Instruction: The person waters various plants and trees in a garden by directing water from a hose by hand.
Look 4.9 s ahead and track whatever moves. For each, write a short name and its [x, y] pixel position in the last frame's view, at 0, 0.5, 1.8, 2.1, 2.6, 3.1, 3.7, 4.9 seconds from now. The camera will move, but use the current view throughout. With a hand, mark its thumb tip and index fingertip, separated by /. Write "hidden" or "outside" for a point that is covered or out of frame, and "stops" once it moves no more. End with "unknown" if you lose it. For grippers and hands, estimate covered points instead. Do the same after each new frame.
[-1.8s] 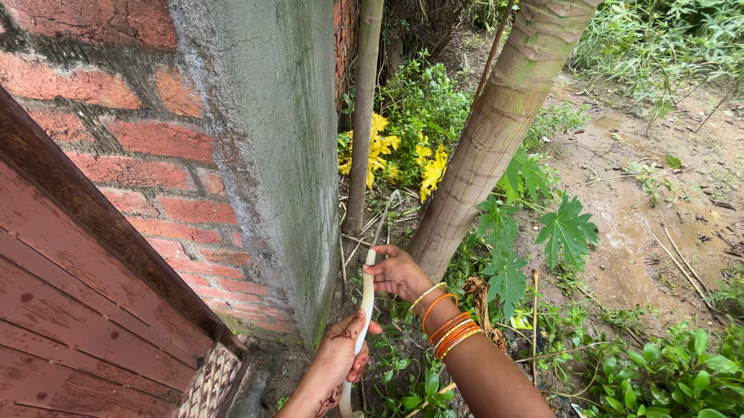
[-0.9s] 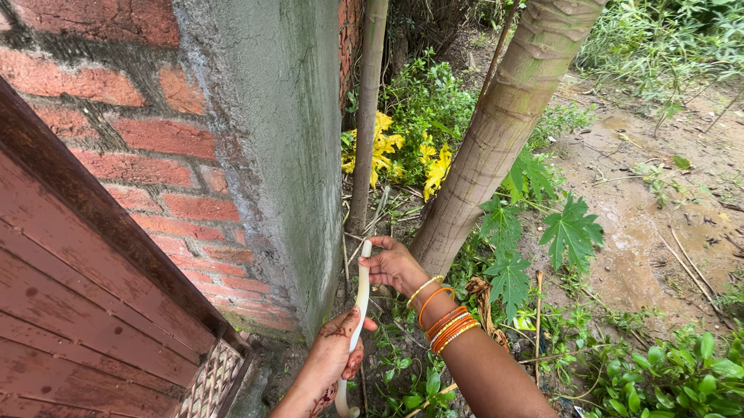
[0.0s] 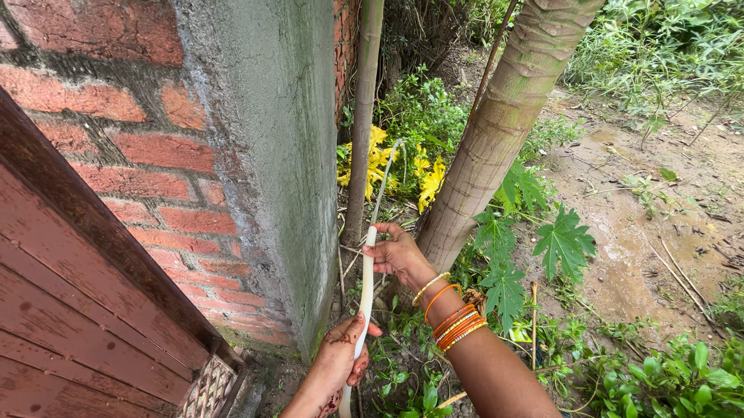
white garden hose: [365, 309] [367, 308] [374, 302] [375, 302] [376, 300] stops
left hand: [359, 317]/[379, 335] [361, 316]/[379, 335] [368, 311]/[385, 329] [368, 310]/[385, 329] [369, 309]/[386, 329] [371, 310]/[388, 330] [373, 315]/[390, 334] [377, 316]/[394, 334]

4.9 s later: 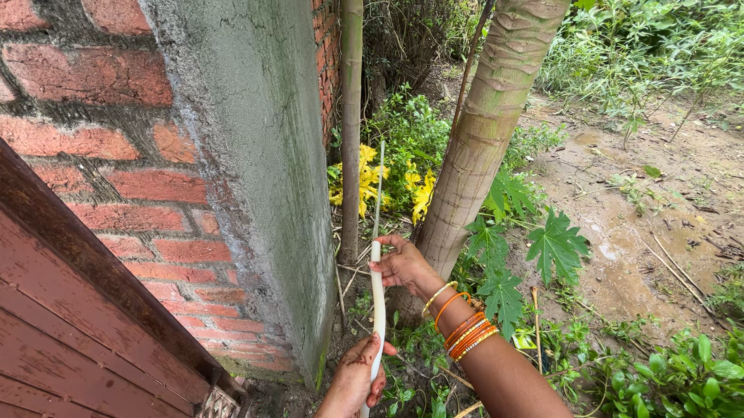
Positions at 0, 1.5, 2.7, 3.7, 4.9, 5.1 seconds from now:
white garden hose: [379, 322] [384, 323] [384, 321] [390, 308] [407, 270] [414, 271]
left hand: [375, 337]/[393, 355] [380, 334]/[399, 353] [380, 336]/[398, 356] [390, 308]/[409, 329] [408, 182]/[417, 195] [412, 179]/[415, 184]
right hand: [371, 263]/[376, 243] [378, 265]/[383, 247] [376, 264]/[381, 244] [383, 247]/[387, 223] [403, 249]/[402, 239] [409, 246]/[399, 248]

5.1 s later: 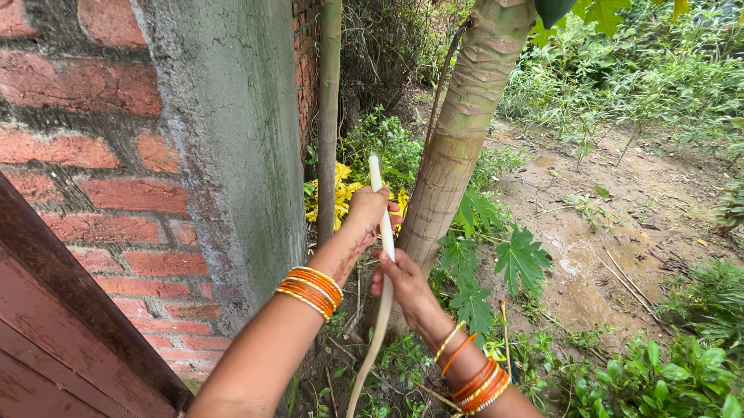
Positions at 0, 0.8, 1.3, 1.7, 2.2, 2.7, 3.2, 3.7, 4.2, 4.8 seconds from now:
white garden hose: [387, 279] [389, 268] [381, 277] [383, 287] [376, 294] [377, 286] [376, 296] [373, 298] stops
left hand: [386, 188]/[388, 194] [394, 127]/[393, 132] [384, 141]/[385, 150] [366, 159]/[364, 165] [367, 173]/[363, 173] [367, 163]/[363, 161] [371, 179]/[366, 177] [370, 180]/[363, 178] stops
right hand: [382, 254]/[372, 256] [394, 251]/[376, 253] [384, 264]/[364, 275] [384, 282]/[367, 295] [378, 293]/[359, 311] [379, 297]/[360, 314] [381, 298]/[361, 319] [377, 301]/[359, 321] stops

